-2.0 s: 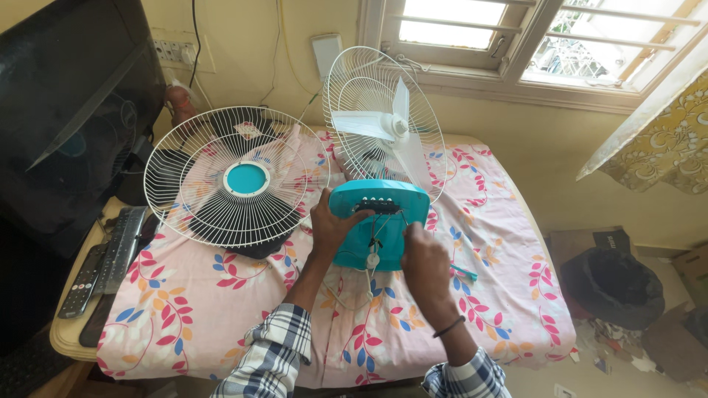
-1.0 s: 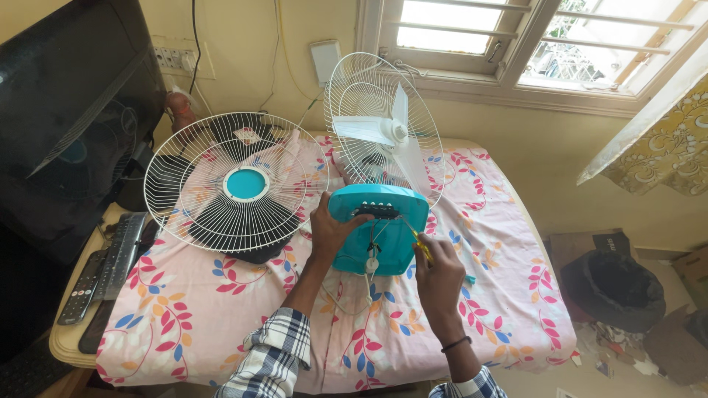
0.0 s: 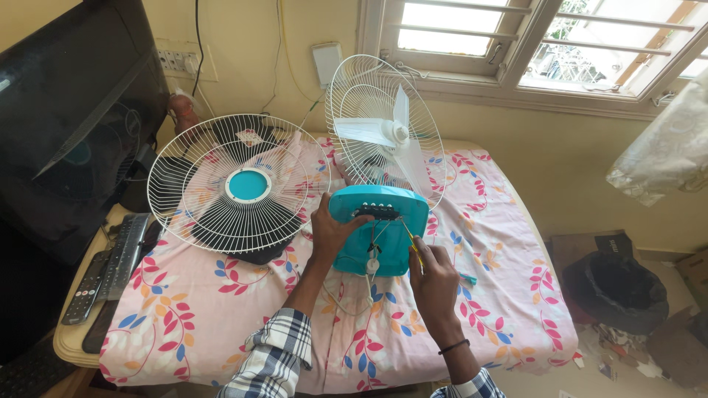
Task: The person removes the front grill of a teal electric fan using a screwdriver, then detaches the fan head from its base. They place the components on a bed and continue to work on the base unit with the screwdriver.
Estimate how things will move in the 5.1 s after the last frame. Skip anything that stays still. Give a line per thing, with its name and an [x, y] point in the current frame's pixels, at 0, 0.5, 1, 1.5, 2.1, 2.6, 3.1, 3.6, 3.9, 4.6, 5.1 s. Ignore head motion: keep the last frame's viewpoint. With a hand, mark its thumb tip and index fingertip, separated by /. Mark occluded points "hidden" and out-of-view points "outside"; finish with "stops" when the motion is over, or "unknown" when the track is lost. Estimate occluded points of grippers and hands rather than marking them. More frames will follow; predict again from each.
right hand: [411, 252]/[415, 236] [412, 252]/[415, 236] [411, 255]/[411, 231] [420, 233]/[416, 235] [410, 251]/[410, 236] [416, 234]/[414, 236] [406, 251]/[412, 241] [408, 253]/[413, 234] [408, 251]/[413, 232] [416, 244]/[402, 241] [410, 255]/[413, 238]

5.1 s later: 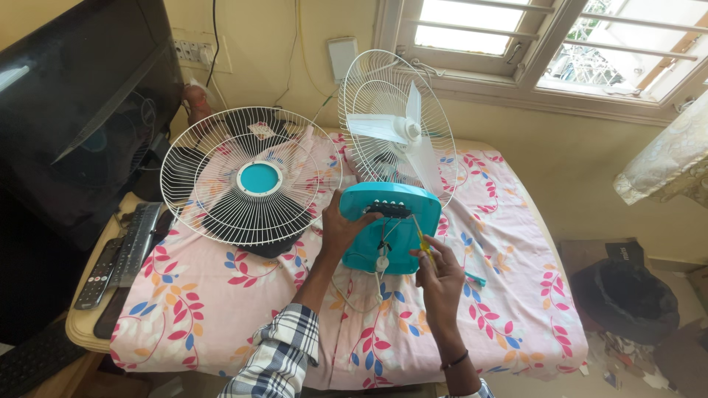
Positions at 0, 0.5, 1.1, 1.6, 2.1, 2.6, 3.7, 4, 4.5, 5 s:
right hand: [422, 254]/[425, 237] [423, 253]/[429, 245] [423, 252]/[429, 243] [420, 255]/[424, 233] [426, 242]/[429, 229] [424, 256]/[423, 230] [419, 243]/[422, 234] [425, 248]/[428, 231] [421, 236]/[425, 229] [427, 235]/[418, 234]

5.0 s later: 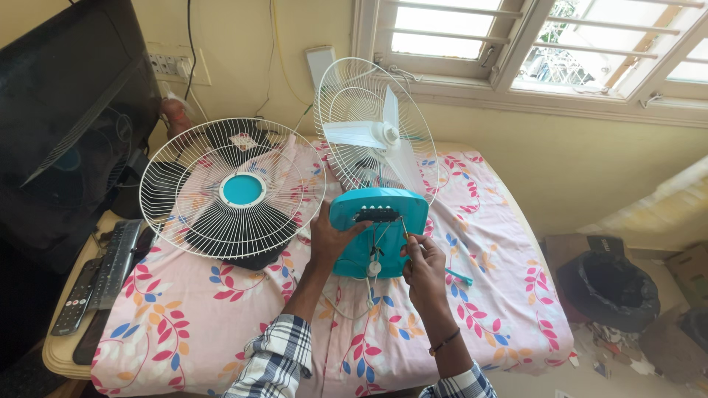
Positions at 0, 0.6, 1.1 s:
right hand: [413, 238]/[404, 238] [413, 251]/[418, 240] [410, 256]/[413, 239]

